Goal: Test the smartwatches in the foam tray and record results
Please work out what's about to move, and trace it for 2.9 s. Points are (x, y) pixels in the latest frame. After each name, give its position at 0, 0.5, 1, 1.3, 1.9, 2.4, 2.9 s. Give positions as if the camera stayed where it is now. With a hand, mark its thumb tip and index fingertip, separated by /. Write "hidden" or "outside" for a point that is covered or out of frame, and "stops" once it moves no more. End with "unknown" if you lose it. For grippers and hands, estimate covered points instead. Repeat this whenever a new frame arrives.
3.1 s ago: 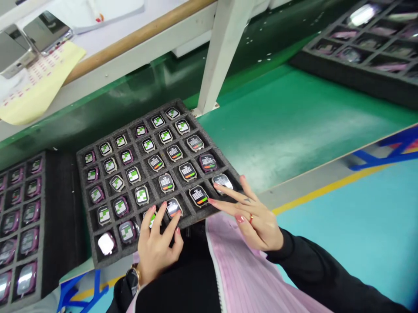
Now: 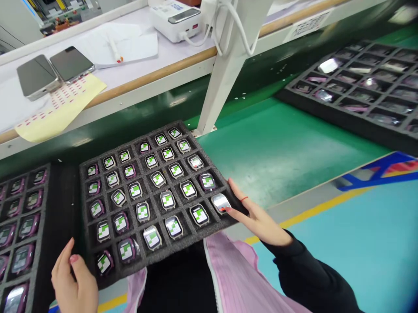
black foam tray of lit smartwatches: (157, 193) (157, 192) (147, 187) stops
purple smartwatch: (104, 263) (103, 262) (96, 250) (96, 253) (90, 256) (109, 222) (122, 216)
white smartwatch: (221, 203) (220, 206) (207, 198) (207, 200) (207, 201) (188, 196) (145, 210)
purple smartwatch: (127, 250) (128, 251) (121, 238) (121, 238) (121, 238) (121, 238) hidden
white smartwatch: (199, 215) (200, 216) (189, 207) (189, 207) (189, 207) (189, 207) hidden
left hand: (78, 253)/(72, 238) (79, 261)/(85, 245) (83, 247)/(91, 240) (85, 253)/(92, 246) (78, 246)/(86, 241) (106, 226)/(109, 208) (113, 220)/(118, 202)
right hand: (226, 203)/(227, 176) (226, 206)/(226, 181) (217, 187)/(210, 177) (208, 191)/(210, 197) (205, 196)/(208, 202) (188, 184)/(185, 188) (140, 205)/(139, 199)

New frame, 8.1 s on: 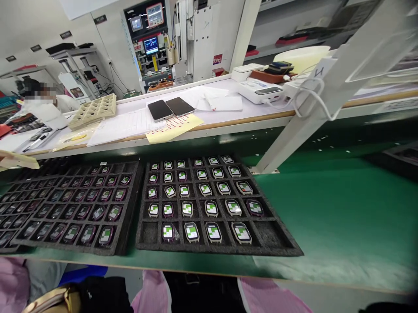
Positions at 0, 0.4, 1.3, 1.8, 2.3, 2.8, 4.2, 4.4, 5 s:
purple smartwatch: hidden (133, 230) (185, 165) (187, 163) (182, 159) (180, 155) (183, 153) (184, 154) (185, 156)
white smartwatch: hidden (245, 193) (214, 160) (212, 163) (212, 154) (214, 151) (212, 150) (214, 153) (207, 154)

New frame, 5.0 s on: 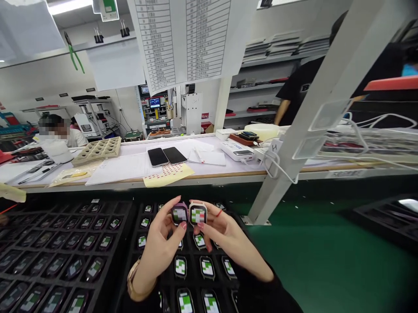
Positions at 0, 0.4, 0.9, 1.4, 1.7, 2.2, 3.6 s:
purple smartwatch: (180, 215) (175, 213) (172, 216) (136, 286) (139, 295) hidden (142, 289)
white smartwatch: (198, 215) (193, 214) (197, 215) (273, 298) (274, 307) hidden (267, 297)
purple smartwatch: (158, 301) (158, 301) (158, 301) (158, 301) (158, 301) (161, 304) (189, 283)
white smartwatch: outside outside outside outside outside (227, 273) (211, 261)
left hand: (186, 220)/(179, 198) (182, 218)/(178, 198) (179, 220)/(176, 204) (134, 278)/(132, 273) (141, 290)/(142, 284) (157, 295)/(158, 288) (186, 270)/(188, 261)
right hand: (195, 219)/(188, 201) (194, 216)/(184, 203) (196, 221)/(188, 203) (269, 285)/(267, 285) (272, 290)/(265, 293) (246, 289)/(249, 303) (213, 267)/(203, 268)

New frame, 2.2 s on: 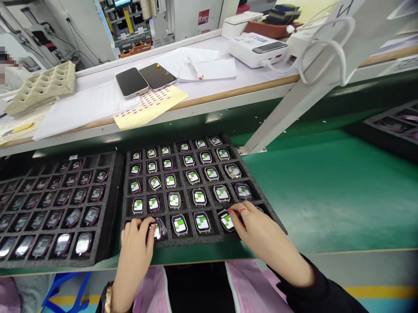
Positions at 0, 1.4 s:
purple smartwatch: (157, 230) (180, 216)
white smartwatch: (227, 221) (203, 215)
left hand: (152, 227)/(153, 221) (176, 210)/(178, 199)
right hand: (233, 210)/(233, 217) (204, 204)/(193, 202)

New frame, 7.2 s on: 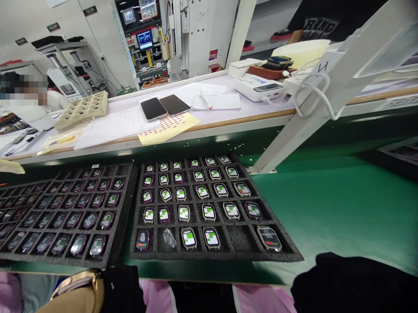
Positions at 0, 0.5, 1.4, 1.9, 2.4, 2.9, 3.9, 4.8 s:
purple smartwatch: hidden (164, 190) (185, 190) (183, 190) (183, 190) (182, 191) (174, 181) (166, 173)
white smartwatch: hidden (217, 184) (200, 190) (201, 189) (201, 190) (199, 190) (201, 191) (202, 194)

